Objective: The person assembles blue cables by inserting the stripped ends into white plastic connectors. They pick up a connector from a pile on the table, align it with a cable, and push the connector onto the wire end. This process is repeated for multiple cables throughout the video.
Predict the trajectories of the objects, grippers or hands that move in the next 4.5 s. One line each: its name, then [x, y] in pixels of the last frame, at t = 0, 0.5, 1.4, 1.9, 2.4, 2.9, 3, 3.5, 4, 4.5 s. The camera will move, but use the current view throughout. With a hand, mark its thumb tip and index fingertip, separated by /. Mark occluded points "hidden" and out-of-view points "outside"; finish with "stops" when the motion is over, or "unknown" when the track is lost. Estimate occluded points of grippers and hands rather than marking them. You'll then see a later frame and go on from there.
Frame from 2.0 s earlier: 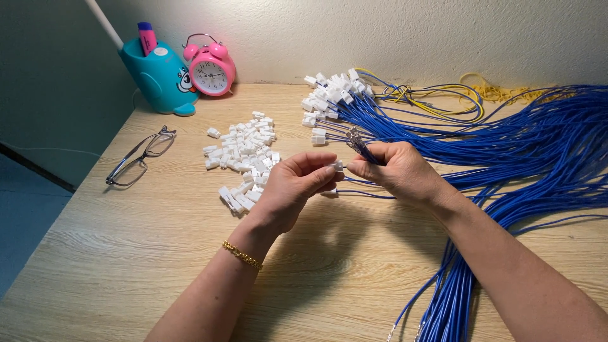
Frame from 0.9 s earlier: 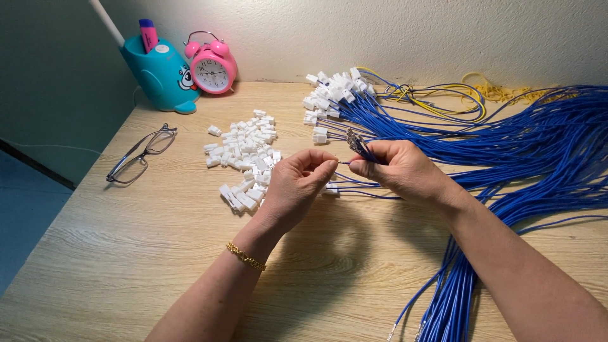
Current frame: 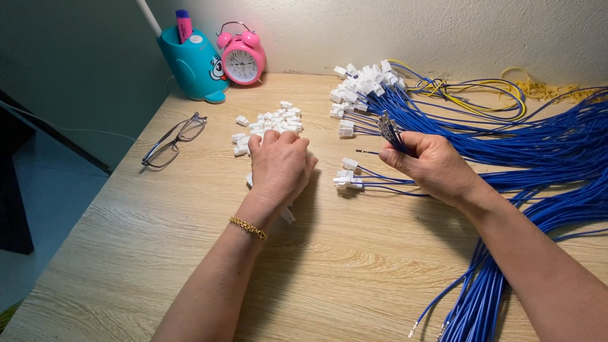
white plastic connector: hidden hidden [349, 146] [350, 147] [354, 150] [357, 151] [356, 151] [358, 151] [361, 153] [362, 155]
left hand: [307, 159]/[307, 148] [303, 152]/[305, 150] [342, 142]/[349, 143] [342, 142]/[349, 144] [346, 144]/[353, 148] [348, 145]/[354, 148] [348, 146]/[354, 148] [350, 146]/[355, 148] stops

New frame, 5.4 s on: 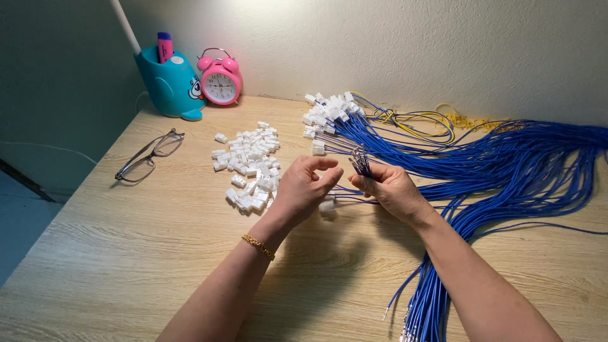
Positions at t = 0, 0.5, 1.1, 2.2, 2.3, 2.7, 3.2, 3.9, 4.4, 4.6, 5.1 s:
bundle of blue cables: [362, 166] [359, 171] [356, 168] [371, 163] [369, 161] [374, 157] [370, 165] stops
white plastic connector: hidden hidden hidden [281, 228] [291, 222] [322, 205] [340, 187] [337, 181] [340, 179] [340, 177] [345, 179]
left hand: [343, 169]/[337, 163] [340, 170]/[340, 164] [335, 169]/[334, 168] [266, 230]/[277, 214] [270, 230]/[279, 220] [311, 205]/[311, 197] [340, 188]/[332, 167] [323, 172]/[322, 163] [325, 172]/[323, 165] [325, 172]/[323, 165] [329, 174]/[325, 166]
right hand: [347, 177]/[352, 183] [343, 181]/[350, 187] [344, 178]/[348, 180] [352, 173]/[356, 172] [353, 171]/[356, 172] [359, 165]/[358, 168] [353, 178]/[356, 180] stops

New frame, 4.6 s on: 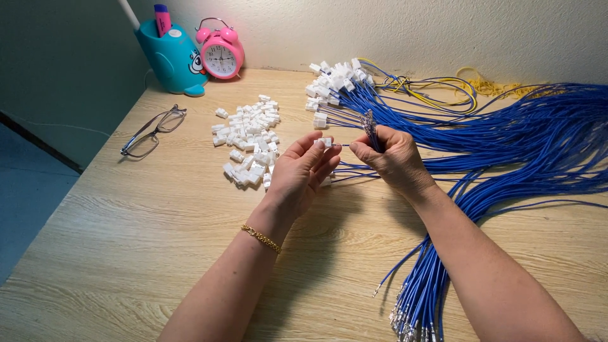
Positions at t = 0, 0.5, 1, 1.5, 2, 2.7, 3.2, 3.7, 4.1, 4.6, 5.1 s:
bundle of blue cables: [373, 136] [370, 138] [367, 137] [368, 136] [368, 138] [365, 136] [357, 147] [368, 132] [362, 137] stops
white plastic connector: [326, 143] [333, 145] [334, 147] [332, 146] [337, 148] [326, 196] stops
left hand: [321, 142]/[321, 134] [324, 143]/[322, 136] [327, 143]/[326, 136] [329, 143]/[326, 136] [334, 145]/[332, 138] [333, 146]/[328, 136] [346, 148]/[343, 135] [335, 147]/[337, 142] [334, 147]/[335, 142] [279, 185]/[275, 167] [279, 170]/[278, 168]
right hand: [352, 148]/[354, 145] [350, 149]/[352, 146] [350, 149]/[354, 146] [350, 149]/[353, 146] [350, 150]/[352, 148] [349, 147]/[350, 145] [336, 158]/[339, 160] [353, 138]/[357, 148] stops

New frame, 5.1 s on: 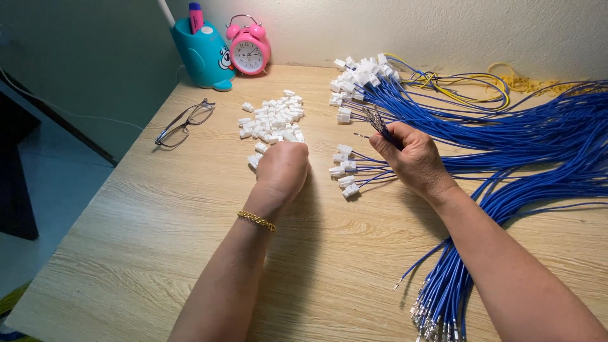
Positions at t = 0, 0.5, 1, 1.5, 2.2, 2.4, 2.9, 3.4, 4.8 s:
white plastic connector: hidden [332, 134] [348, 136] [352, 140] [356, 144] [356, 144] [360, 147] [358, 148] [355, 143]
white plastic connector: hidden [325, 153] [329, 160] [333, 163] [334, 166] [334, 167] hidden hidden hidden
left hand: [301, 165]/[299, 163] [329, 129]/[339, 132] [341, 130]/[345, 141] [346, 134]/[350, 146] [349, 136]/[353, 146] [349, 137]/[353, 146] [353, 140]/[357, 145] [351, 140]/[356, 146] [349, 136]/[354, 145]
right hand: [374, 136]/[376, 142] [378, 133]/[380, 140] [376, 138]/[380, 144] [375, 143]/[381, 148] [375, 148]/[379, 150] [375, 149]/[379, 150] [373, 150]/[377, 151] [371, 147]/[377, 154] [374, 146]/[384, 155]

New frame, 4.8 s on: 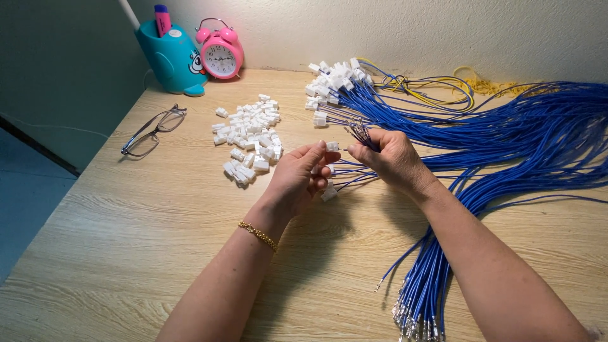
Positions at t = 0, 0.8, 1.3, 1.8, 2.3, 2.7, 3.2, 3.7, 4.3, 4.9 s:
bundle of blue cables: [364, 139] [366, 141] [364, 142] [362, 143] [362, 142] [358, 142] [357, 139] [350, 144] [364, 134] [365, 135]
white plastic connector: hidden hidden hidden hidden hidden hidden hidden [306, 152] [308, 157] [324, 151]
left hand: [325, 139]/[330, 148] [326, 142]/[330, 142] [331, 148]/[333, 143] [332, 149]/[335, 145] [336, 151]/[338, 145] [335, 152]/[338, 146] [332, 150]/[333, 147] [335, 141]/[336, 134] [310, 146]/[311, 132] [318, 141]/[320, 130]
right hand: [350, 149]/[360, 157] [351, 152]/[354, 152] [349, 154]/[352, 153] [345, 151]/[350, 150] [345, 154]/[348, 153] [342, 154]/[347, 160] [341, 146]/[346, 154] [338, 155]/[341, 160] [352, 146]/[355, 151] [351, 147]/[354, 152]

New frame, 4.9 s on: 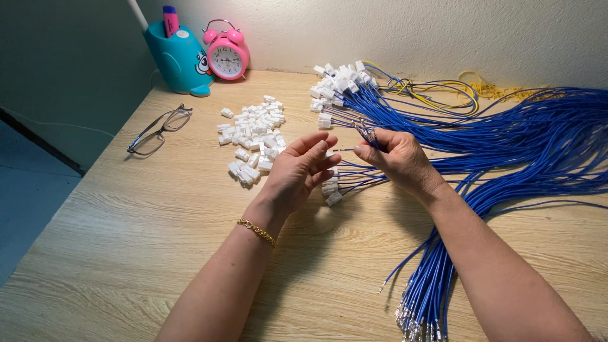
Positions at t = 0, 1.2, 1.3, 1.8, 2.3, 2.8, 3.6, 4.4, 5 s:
left hand: [323, 144]/[325, 133] [327, 143]/[329, 136] [329, 144]/[331, 137] [332, 146]/[332, 139] [331, 146]/[332, 140] [331, 145]/[333, 139] [329, 147]/[331, 138] [335, 149]/[335, 141] [334, 144]/[330, 135]

